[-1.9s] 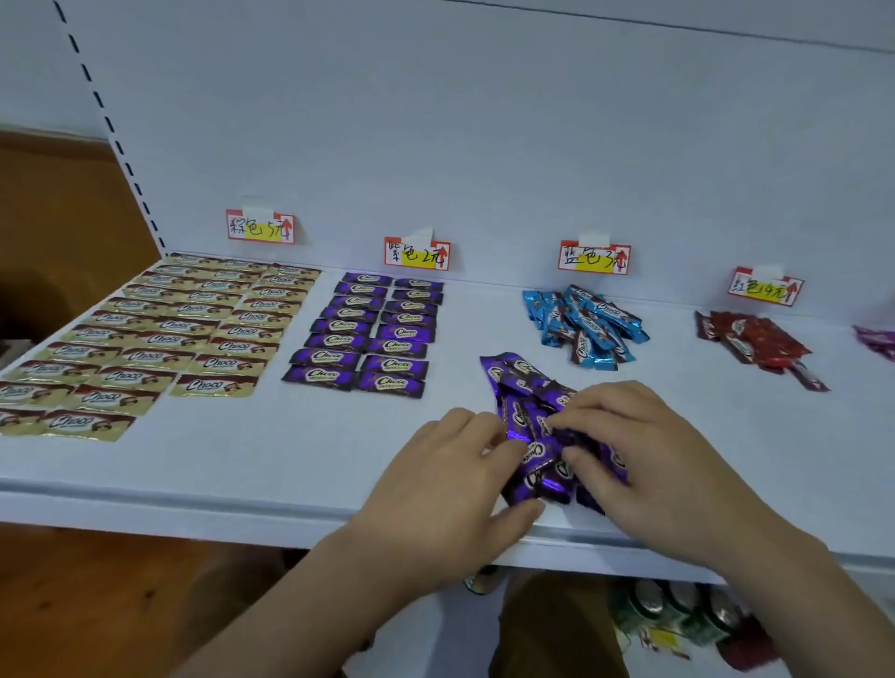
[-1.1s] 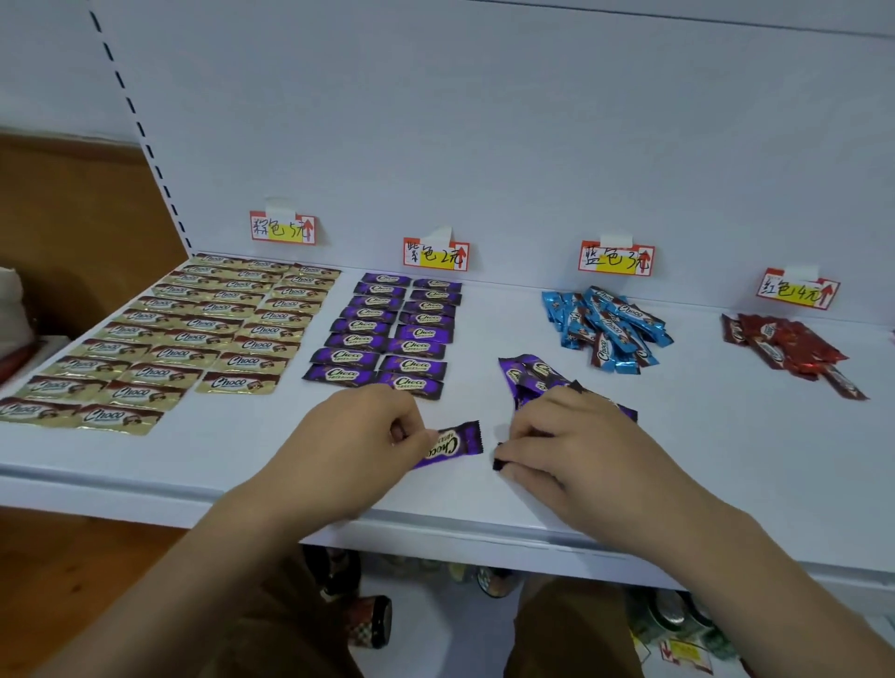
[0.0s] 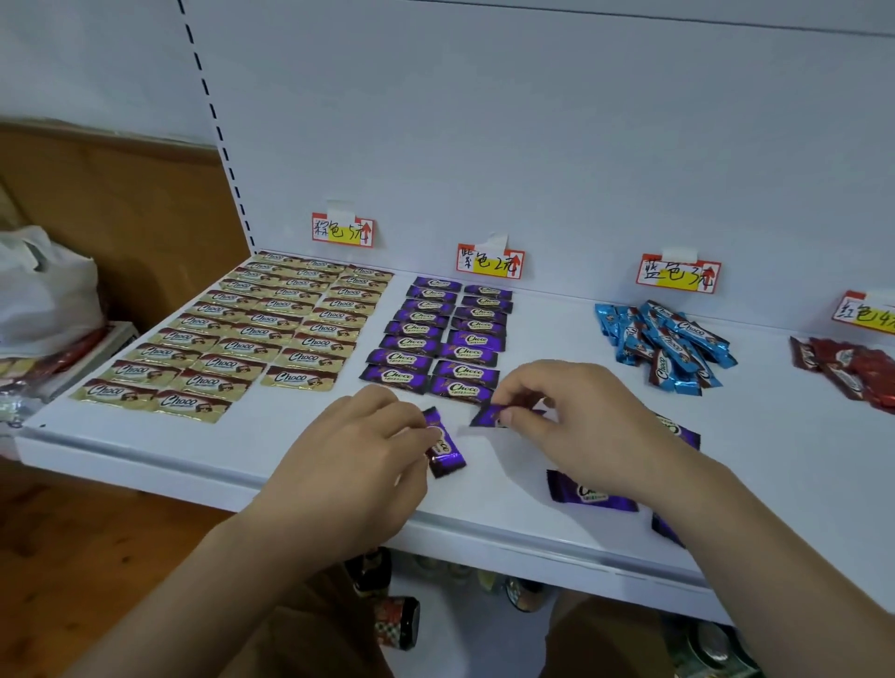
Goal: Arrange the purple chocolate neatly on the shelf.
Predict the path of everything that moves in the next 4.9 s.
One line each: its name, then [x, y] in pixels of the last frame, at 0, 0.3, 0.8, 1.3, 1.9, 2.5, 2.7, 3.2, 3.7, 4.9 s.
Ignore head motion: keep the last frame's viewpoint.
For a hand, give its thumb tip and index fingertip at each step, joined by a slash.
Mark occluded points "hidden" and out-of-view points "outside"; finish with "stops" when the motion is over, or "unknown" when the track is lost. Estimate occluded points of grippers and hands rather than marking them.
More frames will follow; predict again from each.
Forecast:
purple Choco packet: [441, 442] [432, 442] [385, 409] [385, 399] stops
purple Choco packet: [499, 415] [482, 439] [449, 421] [448, 410] [449, 409] stops
purple Choco packet: [592, 492] [592, 492] [592, 492] [592, 492] [592, 492] [597, 502] [591, 498] [487, 471] [478, 470] [382, 439]
purple Choco packet: hidden hidden [670, 506] [670, 506] [670, 506] [666, 510] [665, 518] [563, 484] [543, 478] [463, 448]
left hand: [418, 463]/[430, 447] [424, 484]/[431, 456] [394, 452]/[390, 428] [396, 453]/[394, 420] [403, 446]/[408, 406] [580, 524]/[571, 508] [558, 499]/[551, 499] [471, 454]/[476, 452] [467, 478]/[472, 465] [381, 480]/[387, 450]
right hand: [502, 413]/[488, 410] [489, 433]/[473, 422] [431, 454]/[457, 444] [430, 448]/[454, 425] [467, 438]/[480, 406] [649, 533]/[657, 503] [635, 536]/[655, 516] [597, 525]/[576, 491] [571, 495]/[560, 478] [473, 485]/[469, 454]

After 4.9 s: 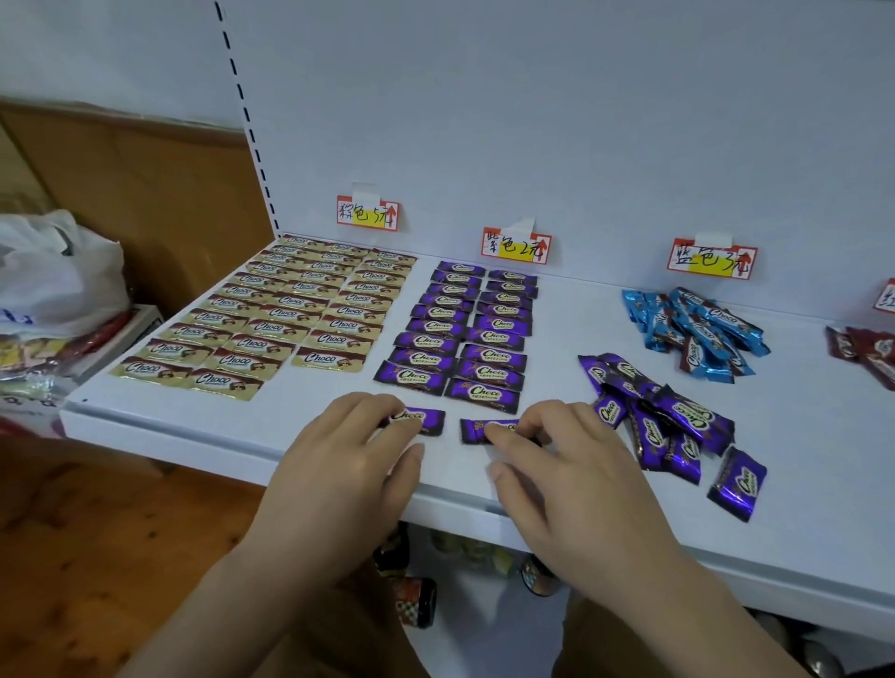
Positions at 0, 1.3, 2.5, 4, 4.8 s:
purple Choco packet: [413, 419] [395, 376] [367, 400] stops
purple Choco packet: hidden hidden [585, 330] [584, 327] [569, 316]
purple Choco packet: hidden hidden [643, 324] [566, 293] [563, 281]
left hand: [411, 459]/[416, 431] [466, 441]/[467, 409] [562, 321]/[565, 324] [576, 337]/[567, 328] [559, 331]/[558, 323]
right hand: [504, 467]/[498, 437] [625, 418]/[621, 389] [664, 311]/[658, 304] [584, 309]/[569, 296] [583, 299]/[575, 284]

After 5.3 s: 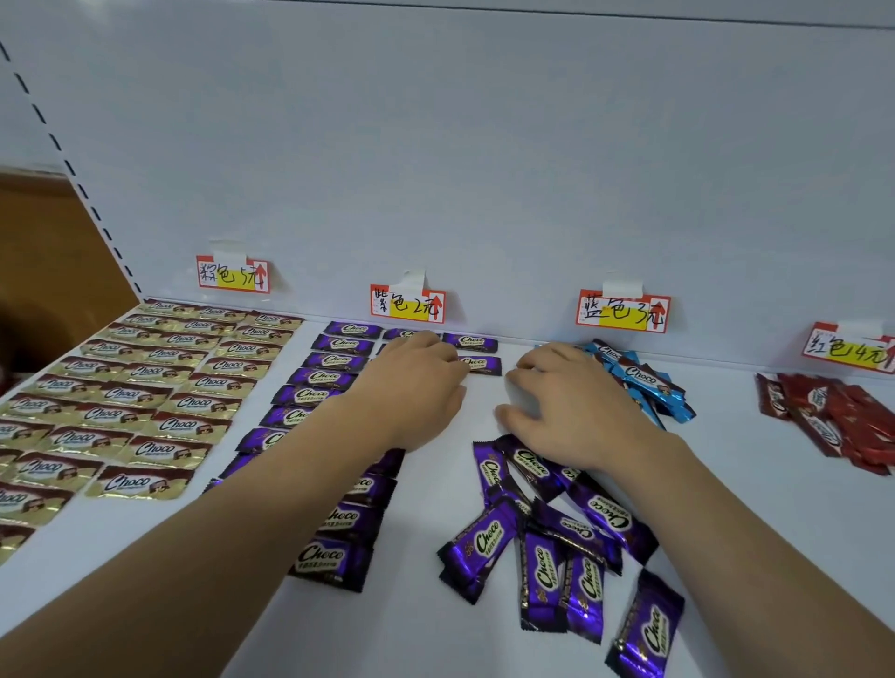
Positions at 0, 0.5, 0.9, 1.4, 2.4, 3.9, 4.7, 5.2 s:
purple Choco packet: [492, 474] [492, 474] [492, 474] [492, 469] [495, 436] [478, 415] [473, 417] [461, 395]
purple Choco packet: [529, 464] [529, 464] [529, 464] [517, 448] [500, 404] [465, 378] stops
left hand: [463, 382]/[460, 374] [458, 377]/[451, 373] [466, 376]/[461, 365] [491, 447]/[486, 426] [478, 453]/[482, 436] [463, 412]/[471, 397] [455, 436]/[462, 423] [458, 423]/[459, 404]
right hand: [500, 409]/[510, 383] [501, 408]/[511, 384] [512, 391]/[521, 363] [506, 455]/[505, 428] [524, 409]/[508, 405] [522, 401]/[505, 387] [497, 431]/[481, 421] [482, 390]/[476, 397]

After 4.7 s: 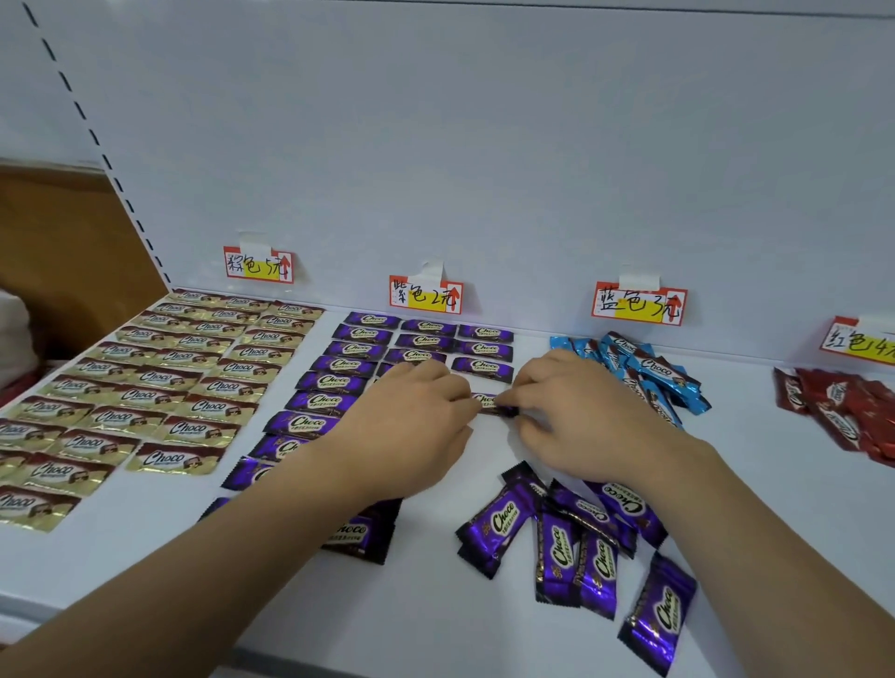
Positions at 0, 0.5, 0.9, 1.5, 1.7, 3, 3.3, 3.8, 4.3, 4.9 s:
purple Choco packet: [489, 404] [478, 383] [477, 383] [490, 384] [476, 384] stops
purple Choco packet: [590, 513] [590, 513] [590, 513] [590, 513] [585, 510] [486, 438] [493, 441] [484, 459] [480, 461] [472, 450]
purple Choco packet: [631, 505] [631, 505] [631, 505] [631, 505] [631, 505] [559, 394] [516, 408] [514, 414] [483, 412] [466, 403]
left hand: [472, 422]/[478, 411] [474, 410]/[475, 393] [474, 408]/[471, 391] [486, 407]/[479, 389] [538, 472]/[490, 472] [473, 413]/[485, 414] [486, 431]/[488, 421] [464, 443]/[502, 440] [462, 468]/[470, 460] [452, 475]/[447, 462]
right hand: [513, 418]/[496, 409] [498, 379]/[492, 387] [501, 382]/[489, 370] [533, 387]/[528, 353] [586, 416]/[571, 394] [590, 384]/[569, 364] [538, 398]/[527, 390] [545, 416]/[512, 403] [512, 423]/[493, 407] [490, 422]/[474, 400]

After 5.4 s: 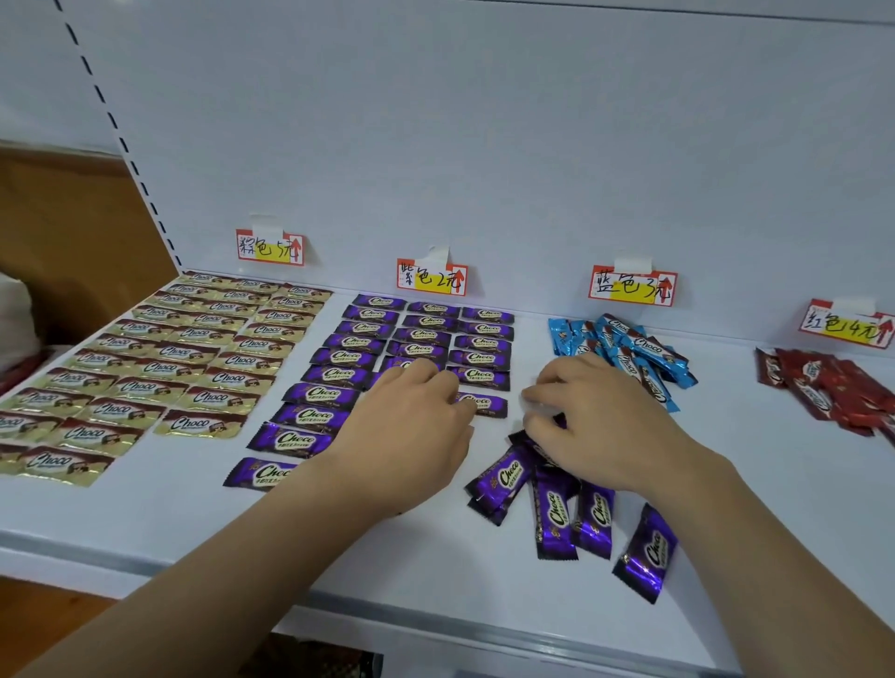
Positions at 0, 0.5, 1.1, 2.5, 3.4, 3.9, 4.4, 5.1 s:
purple Choco packet: [503, 477] [503, 477] [538, 487] [492, 475] [459, 463] [473, 452] [482, 448] [469, 447]
purple Choco packet: [555, 514] [555, 514] [555, 514] [543, 433] [469, 423] stops
purple Choco packet: hidden hidden hidden [569, 538] [569, 538] [569, 538] [569, 538] [594, 529]
left hand: [473, 418]/[469, 404] [476, 414]/[476, 396] [560, 493]/[528, 476] [481, 455]/[484, 456] [463, 508]/[453, 474] [464, 494]/[452, 461] [470, 492]/[456, 457] [549, 540]/[533, 537]
right hand: [530, 410]/[520, 406] [530, 414]/[521, 408] [558, 465]/[535, 432] [555, 429]/[559, 430] [479, 457]/[477, 425] [504, 514]/[518, 440] [539, 460]/[548, 408] [625, 555]/[609, 476]

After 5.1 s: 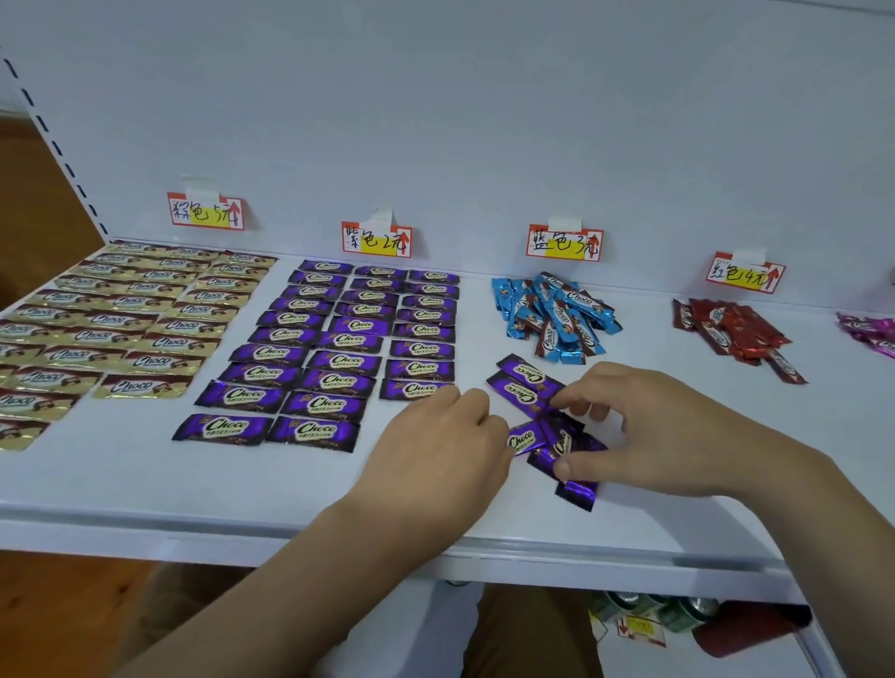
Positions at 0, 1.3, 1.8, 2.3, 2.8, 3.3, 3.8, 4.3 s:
purple Choco packet: [522, 440] [425, 476] [413, 469] [372, 477] [220, 477] [207, 464] [209, 466] [197, 465]
purple Choco packet: [555, 447] [482, 455] [476, 463] [444, 470] [308, 474] [290, 464] stops
purple Choco packet: [579, 485] [579, 485] [579, 485] [579, 485] [579, 485] [579, 485] [579, 485] [543, 448]
left hand: [492, 469]/[477, 467] [407, 465]/[422, 457] [390, 472]/[398, 468] [372, 524]/[375, 485] [236, 518]/[241, 487] [230, 517]/[226, 475] [245, 520]/[237, 463] [515, 482]/[509, 455]
right hand: [555, 471]/[543, 410] [491, 447]/[483, 420] [509, 484]/[491, 465] [460, 507]/[460, 475] [317, 522]/[330, 481] [291, 519]/[309, 472] [344, 488]/[364, 438] [563, 456]/[555, 435]

